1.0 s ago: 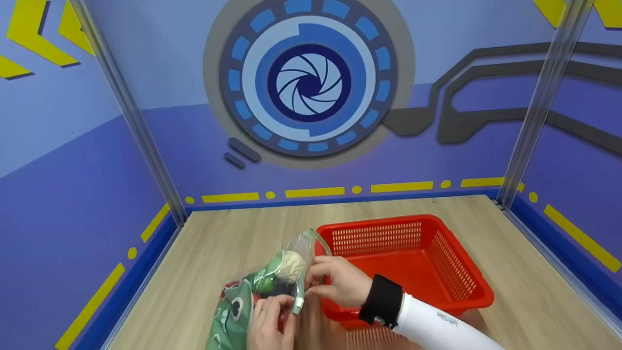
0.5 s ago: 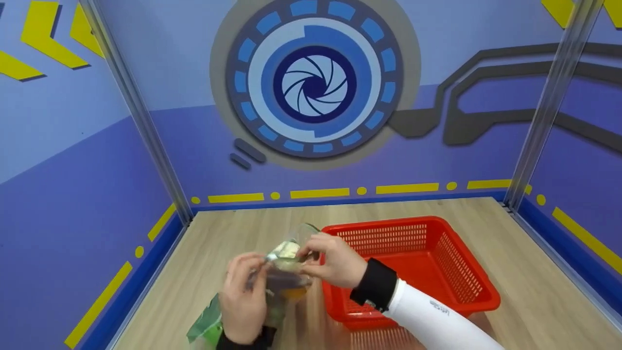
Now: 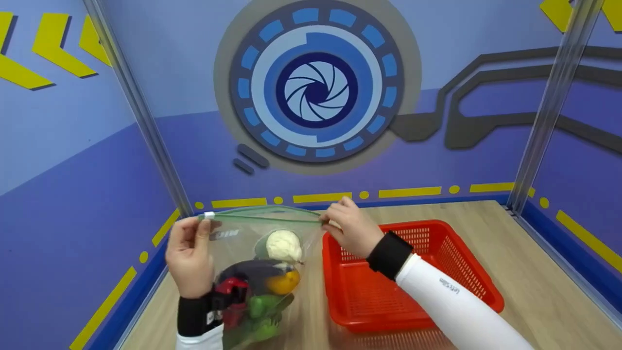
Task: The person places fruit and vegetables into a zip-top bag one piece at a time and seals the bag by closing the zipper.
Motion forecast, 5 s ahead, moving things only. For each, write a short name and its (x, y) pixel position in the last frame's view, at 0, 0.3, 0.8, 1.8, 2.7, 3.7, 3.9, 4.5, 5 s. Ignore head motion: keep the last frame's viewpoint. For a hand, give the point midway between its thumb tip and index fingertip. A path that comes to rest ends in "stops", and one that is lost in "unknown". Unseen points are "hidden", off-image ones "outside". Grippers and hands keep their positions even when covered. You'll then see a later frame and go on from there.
clear zip-top bag of vegetables with green monster print: (259, 275) (260, 272) (262, 284) (275, 291) (267, 290) (261, 290) (260, 290) (263, 288) (271, 277)
left hand: (211, 227) (195, 231) (208, 238) (227, 239) (211, 243) (195, 249) (194, 250) (214, 262) (281, 256)
right hand: (323, 231) (318, 218) (294, 220) (227, 235) (291, 234) (322, 227) (320, 226) (288, 295) (279, 279)

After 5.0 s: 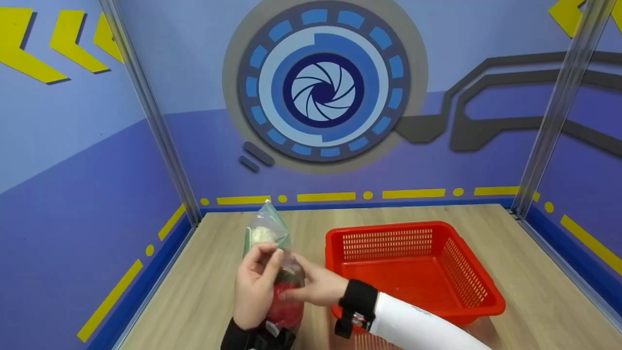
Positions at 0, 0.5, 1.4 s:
left hand: (285, 251) (226, 267) (245, 265)
right hand: (282, 274) (288, 261) (283, 289)

